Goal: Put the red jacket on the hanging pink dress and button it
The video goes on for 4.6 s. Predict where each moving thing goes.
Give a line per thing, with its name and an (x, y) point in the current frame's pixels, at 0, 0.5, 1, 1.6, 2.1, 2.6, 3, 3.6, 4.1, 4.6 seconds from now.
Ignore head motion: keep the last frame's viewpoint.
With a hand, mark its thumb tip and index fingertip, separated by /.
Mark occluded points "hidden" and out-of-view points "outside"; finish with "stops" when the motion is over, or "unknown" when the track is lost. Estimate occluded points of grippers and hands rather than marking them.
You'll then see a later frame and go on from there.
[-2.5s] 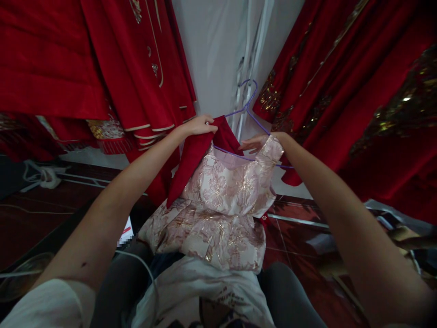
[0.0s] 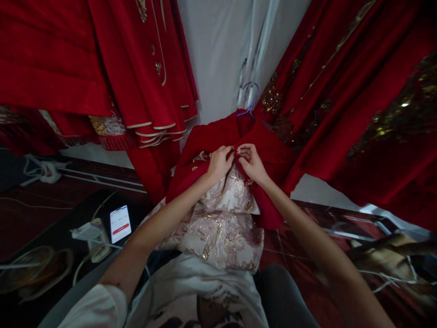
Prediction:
red jacket with jeweled buttons: (239, 138) (238, 138) (236, 139) (236, 140) (237, 140) (235, 147) (234, 147) (235, 162) stops
left hand: (233, 153)/(237, 150) (231, 153)/(228, 151) (231, 157)/(231, 154) (233, 158)/(234, 157) (234, 158)/(234, 155) (194, 179)/(196, 173) (207, 172)/(210, 172) (218, 203)/(222, 191) (204, 163)/(203, 158) (208, 164)/(208, 158)
right hand: (238, 158)/(241, 149) (241, 152)/(243, 149) (237, 152)/(238, 150) (237, 155)/(237, 151) (237, 160)/(238, 147) (263, 187)/(260, 175) (278, 174)/(277, 172) (215, 162)/(218, 165) (217, 167)/(217, 155) (217, 167)/(212, 158)

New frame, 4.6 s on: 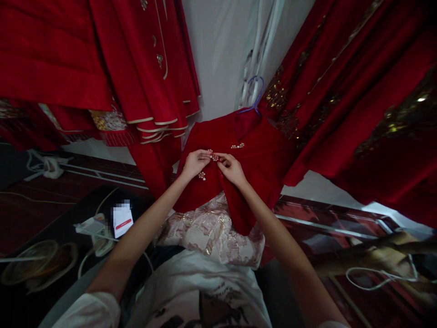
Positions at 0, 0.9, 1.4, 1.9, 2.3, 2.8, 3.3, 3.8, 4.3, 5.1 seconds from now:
left hand: (211, 160)/(211, 155) (212, 159)/(212, 153) (212, 160)/(213, 155) (212, 160)/(212, 156) (203, 169)/(208, 166) (201, 180)/(205, 180) (201, 176)/(202, 173) stops
right hand: (220, 164)/(215, 154) (220, 164)/(214, 154) (220, 164)/(215, 153) (219, 163)/(214, 152) (229, 169)/(223, 164) (214, 183)/(218, 180) (204, 175)/(210, 171) (207, 173)/(208, 171) (206, 173)/(207, 172) (234, 171)/(233, 169)

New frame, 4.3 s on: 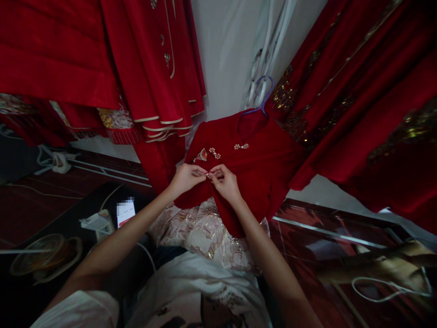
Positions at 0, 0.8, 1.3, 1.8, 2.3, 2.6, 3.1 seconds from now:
left hand: (207, 177)/(208, 175) (207, 177)/(208, 174) (209, 177)/(209, 175) (211, 175)/(210, 174) (214, 156)/(217, 151) (217, 156)/(217, 155) (230, 154)/(230, 150)
right hand: (211, 174)/(211, 172) (240, 173)/(239, 170) (248, 171)/(247, 169) (251, 170)/(249, 168) (250, 171)/(249, 169) (254, 171)/(252, 169) (255, 171)/(252, 169)

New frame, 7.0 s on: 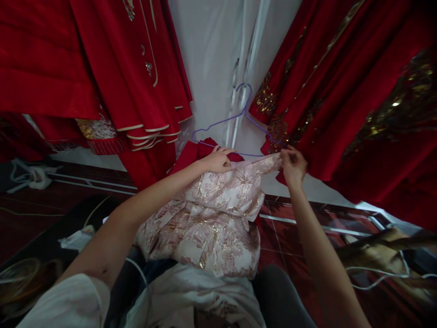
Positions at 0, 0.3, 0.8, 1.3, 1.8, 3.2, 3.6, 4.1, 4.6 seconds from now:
red jacket with jeweled buttons: (201, 150) (201, 150) (201, 150) (201, 150) (201, 150) hidden (175, 149) (204, 148) (203, 157)
left hand: (230, 169)/(223, 170) (227, 172)/(221, 175) (228, 172)/(222, 175) (220, 147)/(219, 155) (187, 145)/(186, 152) unknown
right hand: (283, 152)/(282, 152) (293, 164)/(292, 165) (295, 146)/(293, 147) (276, 134)/(276, 136) (278, 133)/(278, 136) (275, 134)/(275, 140) (276, 133)/(278, 138) (279, 133)/(281, 136) (247, 136)/(253, 138)

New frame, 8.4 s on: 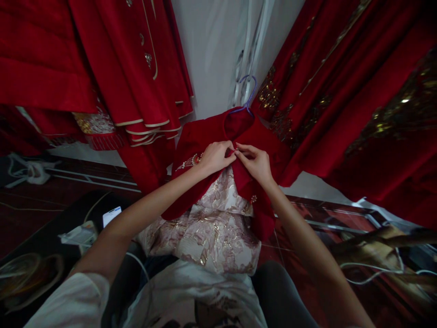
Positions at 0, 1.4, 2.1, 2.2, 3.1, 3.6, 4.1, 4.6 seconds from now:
red jacket with jeweled buttons: (236, 139) (226, 152) (227, 149) (227, 150) (229, 162) (230, 163) (228, 162) (226, 158)
left hand: (234, 155)/(234, 153) (229, 198)/(233, 180) (192, 192)/(199, 178) (191, 193)/(197, 179) (203, 169)/(204, 165) (205, 160)/(204, 155) (209, 160)/(208, 156) (210, 156)/(209, 153)
right hand: (237, 152)/(236, 144) (250, 185)/(253, 165) (259, 179)/(264, 182) (272, 170)/(274, 175) (219, 171)/(219, 157) (218, 170)/(210, 160) (215, 168)/(208, 157) (210, 155)/(211, 154)

